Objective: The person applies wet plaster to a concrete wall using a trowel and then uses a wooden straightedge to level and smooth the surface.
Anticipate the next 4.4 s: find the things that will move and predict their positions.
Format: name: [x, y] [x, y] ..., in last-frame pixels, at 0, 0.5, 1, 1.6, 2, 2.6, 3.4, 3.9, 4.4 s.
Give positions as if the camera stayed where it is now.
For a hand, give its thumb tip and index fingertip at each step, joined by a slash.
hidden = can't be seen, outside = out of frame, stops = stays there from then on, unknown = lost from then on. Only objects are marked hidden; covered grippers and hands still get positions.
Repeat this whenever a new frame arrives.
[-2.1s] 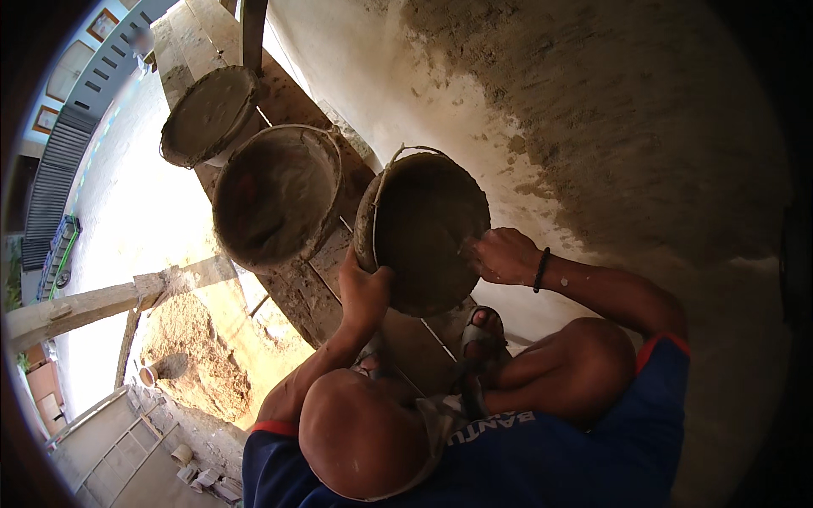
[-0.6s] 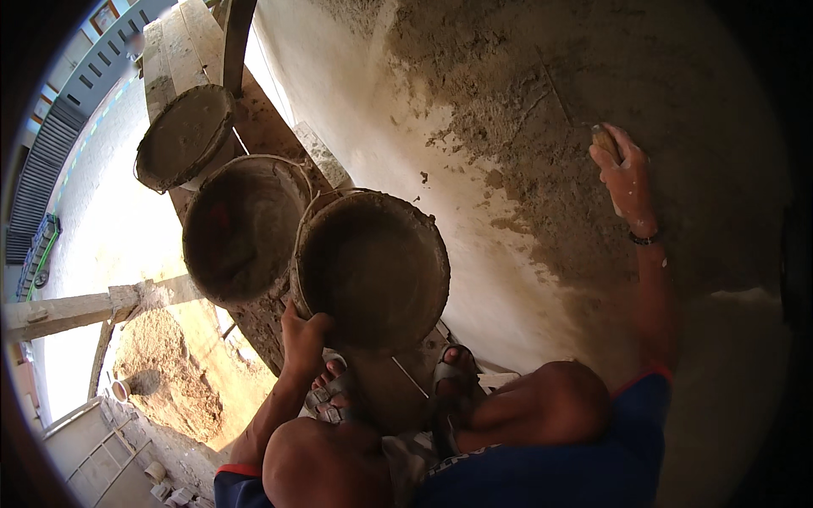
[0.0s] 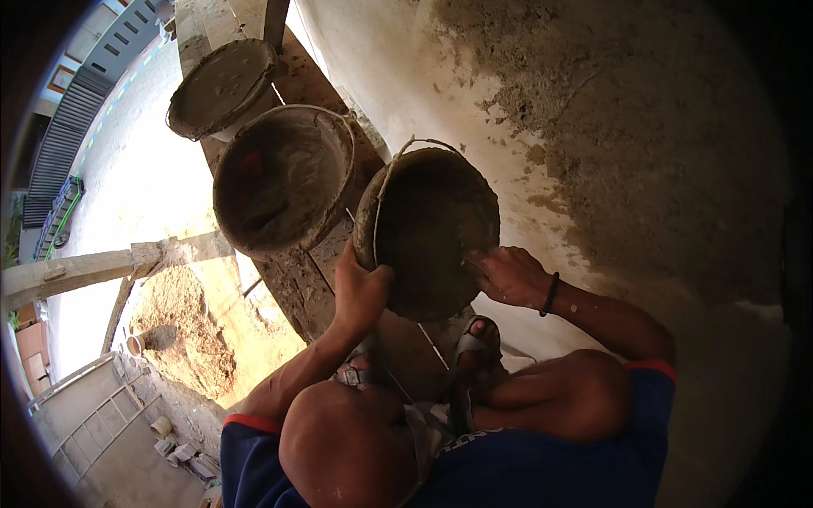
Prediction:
plaster-coated bucket with wire handle: [428, 234] [417, 230] [419, 228] [453, 202] [432, 210] [422, 229] [442, 188] [425, 188] [437, 192]
wooden-handled trowel: [461, 258] [460, 228] [613, 101] [468, 241] [470, 205] [578, 38] [471, 222] [485, 114] [546, 115]
left hand: [384, 267]/[379, 238] [367, 266]/[363, 238] [371, 264]/[366, 235] [412, 234]/[403, 190] [391, 250]/[381, 214] [379, 271]/[369, 238] [403, 225]/[393, 185] [382, 225]/[370, 191] [394, 226]/[386, 191]
right hand: [483, 281]/[471, 259] [531, 265]/[525, 226] [655, 163]/[657, 128] [491, 263]/[479, 235] [532, 242]/[521, 205] [604, 80]/[610, 64] [499, 243]/[491, 219] [570, 160]/[561, 119] [602, 158]/[597, 116]

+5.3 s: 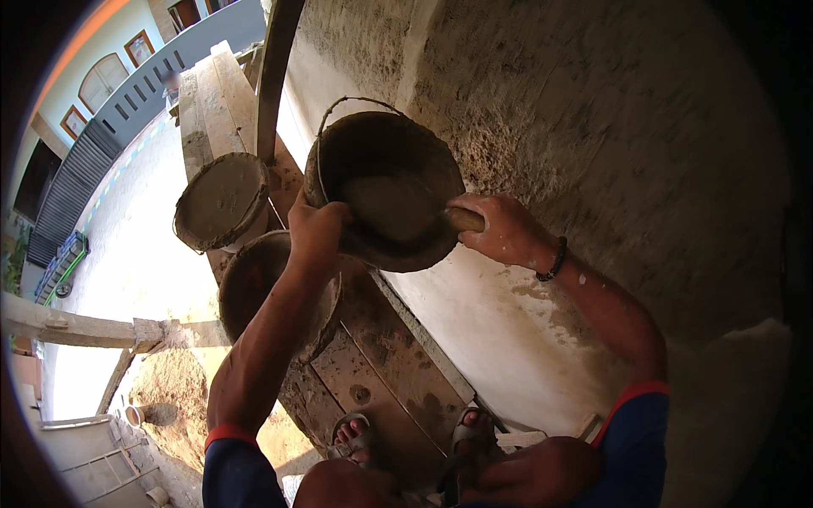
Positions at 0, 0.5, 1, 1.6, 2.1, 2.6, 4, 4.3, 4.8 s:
plaster-coated bucket with wire handle: [386, 190] [349, 169] [385, 178] [352, 168] [346, 178] [387, 173] [413, 157] [432, 189] [405, 188]
wooden-handled trowel: [414, 211] [504, 97] [440, 170] [382, 166] [485, 38] [421, 189] [473, 157] [460, 226] [515, 78]
left hand: [348, 207]/[341, 179] [312, 191]/[302, 167] [347, 190]/[343, 164] [321, 183]/[314, 161] [317, 190]/[309, 170] [348, 182]/[343, 160] [364, 163]/[359, 136] [380, 196]/[371, 163] [357, 217]/[346, 181]
right hand: [465, 233]/[454, 203] [531, 119]/[534, 105] [478, 187]/[471, 168] [434, 184]/[425, 156] [515, 64]/[519, 47] [451, 202]/[441, 187] [513, 175]/[502, 155] [493, 247]/[476, 218] [568, 101]/[567, 89]

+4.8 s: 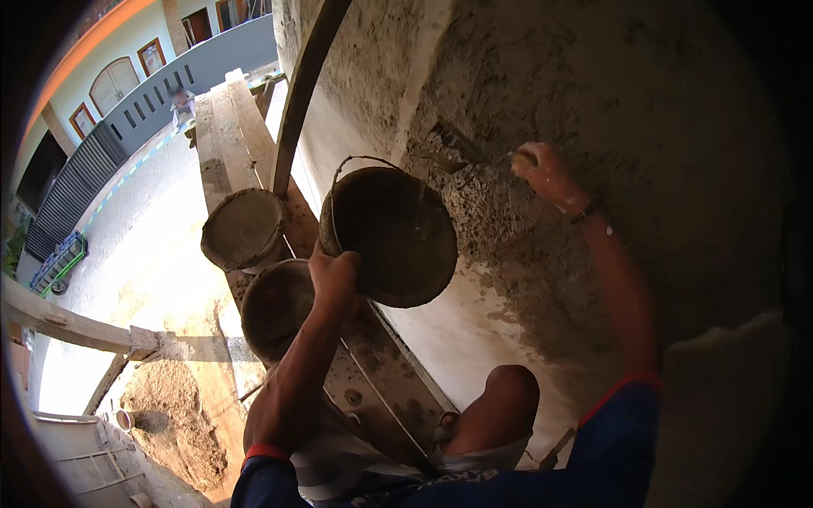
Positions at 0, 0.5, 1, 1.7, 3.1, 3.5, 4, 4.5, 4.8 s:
plaster-coated bucket with wire handle: [390, 236] [412, 249] [427, 253] [408, 265] [423, 278] [448, 255] [430, 235] [389, 216] [395, 235]
wooden-handled trowel: [476, 150] [458, 233] [441, 278] [588, 134] [612, 156] [483, 246] [443, 262] [472, 143] [562, 84]
left hand: [356, 256]/[348, 229] [380, 263]/[376, 236] [395, 266]/[390, 238] [369, 277]/[363, 254] [385, 285]/[380, 259] [408, 260]/[404, 227] [389, 241]/[382, 209] [349, 237]/[341, 212] [355, 248]/[349, 221]
right hand: [516, 168]/[518, 155] [498, 254]/[491, 235] [463, 297]/[453, 275] [602, 165]/[608, 143] [633, 203]/[639, 181] [514, 261]/[511, 252] [466, 278]/[456, 256] [526, 158]/[525, 152] [596, 104]/[599, 91]

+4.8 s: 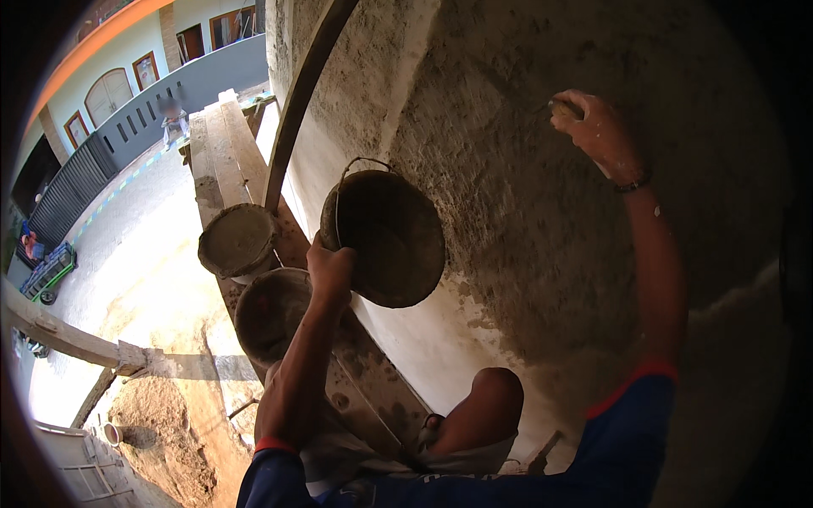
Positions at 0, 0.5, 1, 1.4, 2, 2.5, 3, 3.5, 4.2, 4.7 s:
plaster-coated bucket with wire handle: [384, 239] [417, 255] [409, 240] [403, 240] [413, 245] [397, 233] [351, 215] [376, 222] [400, 233] [377, 216]
wooden-handled trowel: [526, 99] [438, 261] [422, 257] [505, 171] [450, 231] [410, 260] [387, 147] [467, 108] [422, 250] [407, 192]
left hand: [349, 250]/[344, 227] [381, 257]/[375, 228] [375, 252]/[369, 223] [367, 256]/[362, 230] [376, 254]/[367, 225] [361, 246]/[350, 218] [321, 238]/[308, 216] [346, 244]/[334, 222] [369, 242]/[357, 218] [341, 240]/[334, 213]
right hand: [556, 114]/[560, 102] [471, 273]/[465, 265] [459, 274]/[453, 250] [551, 171]/[554, 158] [475, 244]/[470, 235] [429, 272]/[421, 252] [441, 153]/[443, 138] [505, 123]/[504, 110] [437, 266]/[429, 254] [461, 204]/[454, 176]

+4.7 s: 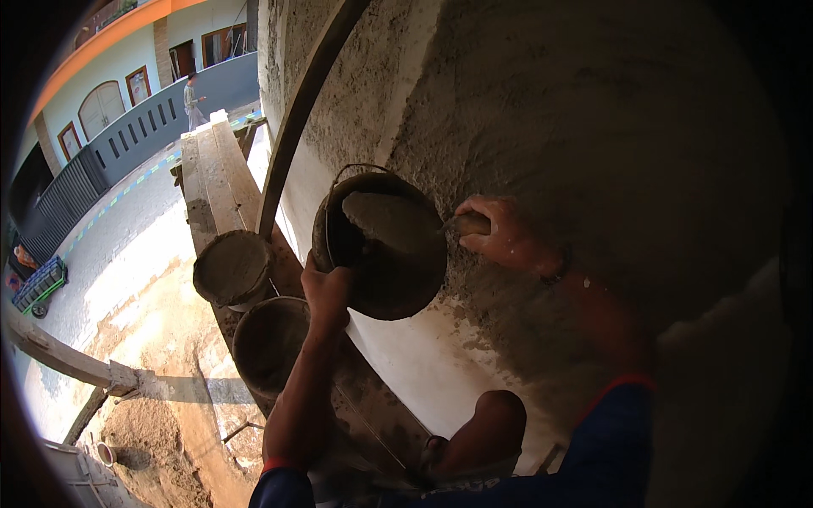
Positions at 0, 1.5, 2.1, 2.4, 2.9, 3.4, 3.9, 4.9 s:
plaster-coated bucket with wire handle: [381, 246] [446, 261] [425, 238] [429, 256] [438, 255] [401, 218] [358, 201] [390, 225]
wooden-handled trowel: [413, 224] [447, 287] [580, 133] [621, 117] [461, 255] [425, 241] [517, 49] [419, 259]
left hand: [346, 271]/[338, 243] [405, 261]/[396, 229] [375, 259]/[366, 220] [383, 266]/[380, 231] [395, 247]/[394, 210] [350, 230]/[343, 195] [313, 222]/[302, 194] [355, 231]/[343, 198]
right hand: [467, 235]/[459, 207] [472, 303]/[463, 280] [627, 136]/[624, 118] [654, 144]/[650, 128] [488, 266]/[481, 250] [470, 255]/[466, 226] [540, 54]/[546, 54] [429, 259]/[425, 248]

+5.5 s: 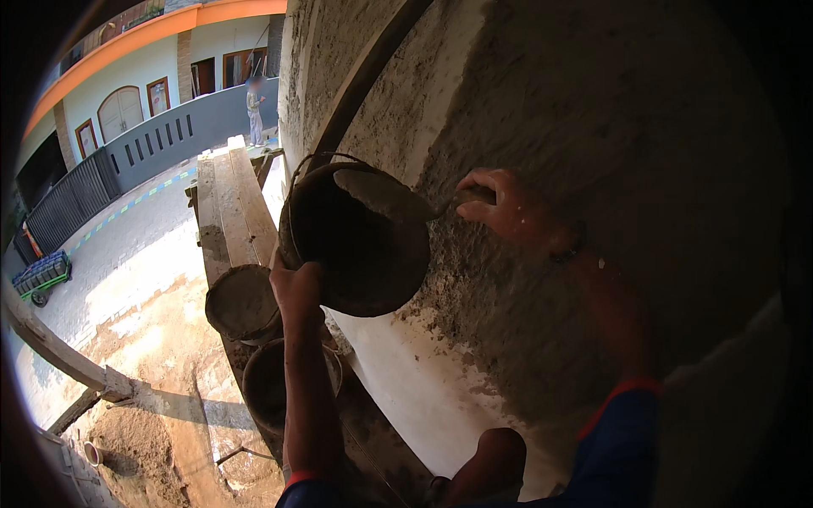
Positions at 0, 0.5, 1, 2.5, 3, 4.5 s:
plaster-coated bucket with wire handle: [356, 240] [352, 246] [386, 257] [410, 283] [390, 245] [452, 287]
wooden-handled trowel: [409, 201] [536, 46] [433, 280] hidden [409, 261] [472, 278]
left hand: [315, 267]/[305, 238] [315, 266]/[305, 241] [349, 272]/[341, 245] [377, 283]/[372, 249] [352, 265]/[344, 237] [413, 288]/[404, 243]
right hand: [461, 213]/[464, 190] [561, 59]/[563, 65] [450, 297]/[453, 295] [445, 312]/[442, 304] [450, 281]/[447, 254] [501, 286]/[497, 280]

